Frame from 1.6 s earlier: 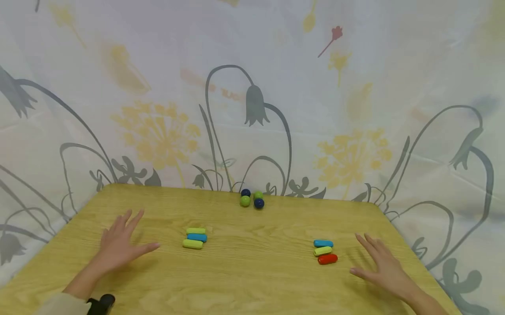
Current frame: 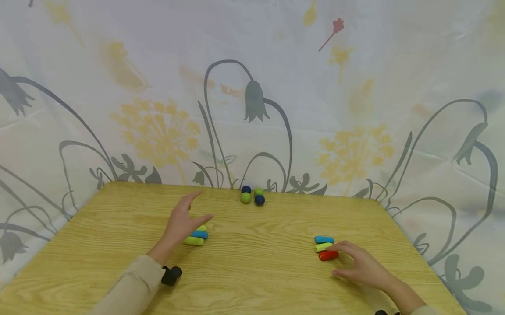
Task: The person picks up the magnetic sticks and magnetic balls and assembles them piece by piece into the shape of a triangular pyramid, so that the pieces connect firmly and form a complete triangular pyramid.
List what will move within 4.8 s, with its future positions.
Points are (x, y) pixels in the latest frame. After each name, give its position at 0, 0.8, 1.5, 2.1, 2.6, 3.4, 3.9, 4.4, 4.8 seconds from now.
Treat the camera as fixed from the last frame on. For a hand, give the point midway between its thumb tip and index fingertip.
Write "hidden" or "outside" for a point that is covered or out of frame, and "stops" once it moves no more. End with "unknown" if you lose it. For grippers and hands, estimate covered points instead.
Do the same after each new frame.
red magnetic stick: (328, 255) (328, 257) (324, 255) (317, 253) (310, 252) (307, 251) (298, 248) (290, 250) (284, 251)
green magnetic ball: (245, 198) (245, 198) (245, 198) (245, 198) (248, 197) (254, 218) (262, 230) (265, 240) (268, 244)
left hand: (210, 203) (229, 199) (239, 194) (247, 194) (253, 197) (257, 217) (265, 229) (268, 239) (270, 243)
right hand: (329, 261) (328, 258) (323, 255) (318, 253) (312, 253) (306, 251) (299, 249) (290, 250) (284, 251)

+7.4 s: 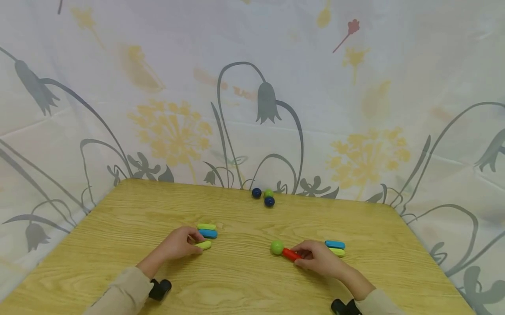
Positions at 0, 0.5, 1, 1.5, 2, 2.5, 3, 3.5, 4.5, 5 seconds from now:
red magnetic stick: (292, 255) (291, 255) (291, 255) (291, 255) (288, 255) (285, 256) (284, 256) (271, 254) (269, 258) (269, 258)
green magnetic ball: (277, 248) (276, 248) (276, 248) (276, 248) (274, 247) (270, 249) (267, 255) (258, 262) (253, 262) (253, 262)
yellow-green magnetic stick: (203, 245) (209, 246) (225, 246) (238, 250) (251, 256) (260, 260) (263, 273) (264, 281) stops
left hand: (206, 246) (214, 246) (228, 245) (241, 248) (255, 253) (263, 258) (260, 257) (264, 266) (261, 267) (260, 267)
right hand: (293, 256) (293, 256) (293, 256) (292, 256) (290, 256) (287, 257) (285, 255) (282, 244) (275, 207) (272, 206)

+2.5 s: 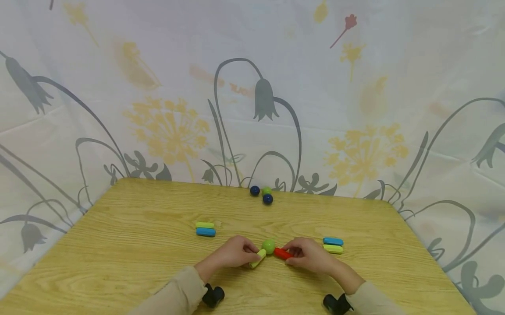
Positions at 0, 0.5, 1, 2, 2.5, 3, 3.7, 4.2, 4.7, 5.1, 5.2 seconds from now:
red magnetic stick: (283, 254) (282, 254) (270, 252) (268, 256) stops
green magnetic ball: (269, 247) (266, 253) (257, 260) (252, 260) stops
yellow-green magnetic stick: (259, 258) (262, 271) (263, 279) stops
dark blue magnetic ball: (267, 199) (267, 199) (267, 199) (267, 199) (271, 203) (277, 219) (280, 245) (283, 252) stops
left hand: (262, 256) (259, 255) (263, 264) (259, 265) stops
right hand: (285, 255) (284, 252) (280, 242) (273, 205) (271, 203) (275, 220) (278, 247) (282, 254) (300, 251) (315, 249) (317, 249)

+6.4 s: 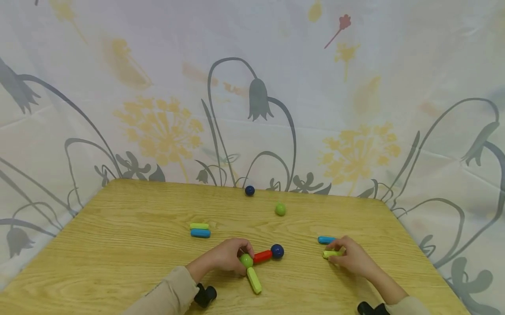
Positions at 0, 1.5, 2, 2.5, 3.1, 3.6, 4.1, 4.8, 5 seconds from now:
yellow-green magnetic stick: (332, 254) (291, 265) (282, 268) stops
green magnetic ball: (280, 210) (280, 210) (280, 210) (311, 223) (329, 230) (314, 236) (290, 256) (279, 284) (278, 284)
right hand: (327, 254) (287, 259) (282, 259) (312, 224) (326, 227) (310, 235) (288, 253) (277, 285) (277, 284)

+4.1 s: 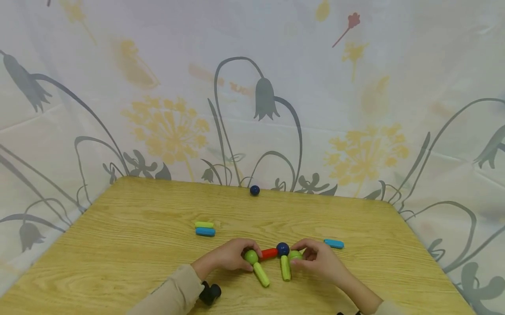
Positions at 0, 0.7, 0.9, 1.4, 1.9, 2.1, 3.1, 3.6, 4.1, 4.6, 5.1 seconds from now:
green magnetic ball: (251, 256) (251, 256) (251, 256) (251, 255) (250, 265) (249, 270) stops
dark blue magnetic ball: (282, 249) (282, 249) (282, 249) (281, 245) (270, 240) stops
yellow-green magnetic stick: (285, 268) (285, 268) (285, 268) (281, 261) (277, 256) stops
green magnetic ball: (295, 257) (284, 285) (283, 285) (279, 281) (286, 274) stops
light blue magnetic stick: (334, 243) (334, 243) (334, 243) (334, 243) (334, 243) (334, 243) (334, 243) (329, 248) (304, 249) (287, 257) (286, 259)
left hand: (259, 263) (260, 261) (260, 260) (260, 258) (257, 265) (257, 268) (217, 231) (213, 232) (209, 229) (210, 231) (209, 235)
right hand: (292, 254) (281, 285) (281, 284) (280, 280) (287, 271) (295, 264) (333, 241) (327, 246) (303, 249) (287, 256) (285, 266)

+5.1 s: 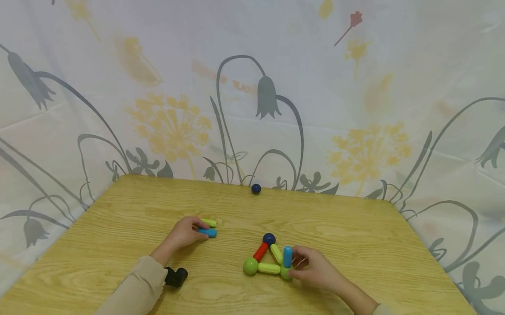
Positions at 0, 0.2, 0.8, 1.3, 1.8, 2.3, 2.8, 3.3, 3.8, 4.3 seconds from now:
red magnetic stick: (260, 252) (260, 252) (260, 252) (260, 252) (260, 252) (258, 251) (266, 270) (279, 283) stops
green magnetic ball: (250, 267) (250, 267) (250, 267) (250, 267) (250, 267) (254, 279) (278, 290) (298, 293) stops
yellow-green magnetic stick: (269, 269) (269, 269) (269, 269) (269, 269) (269, 269) (272, 272) (286, 271) (288, 267) stops
dark blue magnetic ball: (269, 239) (269, 239) (269, 239) (269, 239) (269, 239) (261, 243) (257, 255) (261, 275) stops
green magnetic ball: (286, 273) (286, 273) (286, 273) (286, 273) (286, 273) (288, 269) (291, 257) (286, 255) stops
light blue magnetic stick: (287, 256) (287, 256) (287, 256) (287, 256) (287, 256) (288, 254) (289, 247) (286, 247) stops
light blue magnetic stick: (208, 233) (209, 234) (225, 235) (240, 243) (255, 251) (260, 261) (279, 271) (294, 277) stops
yellow-green magnetic stick: (208, 222) (208, 222) (208, 222) (208, 222) (208, 222) (208, 222) (208, 225) (207, 227) (229, 234) (252, 252)
left hand: (211, 233) (212, 234) (227, 235) (243, 242) (257, 250) (263, 260) (234, 229) (214, 227) (233, 233) (256, 251)
right hand: (286, 264) (287, 266) (287, 268) (287, 268) (287, 268) (287, 263) (291, 257) (287, 254) (285, 251) (284, 250)

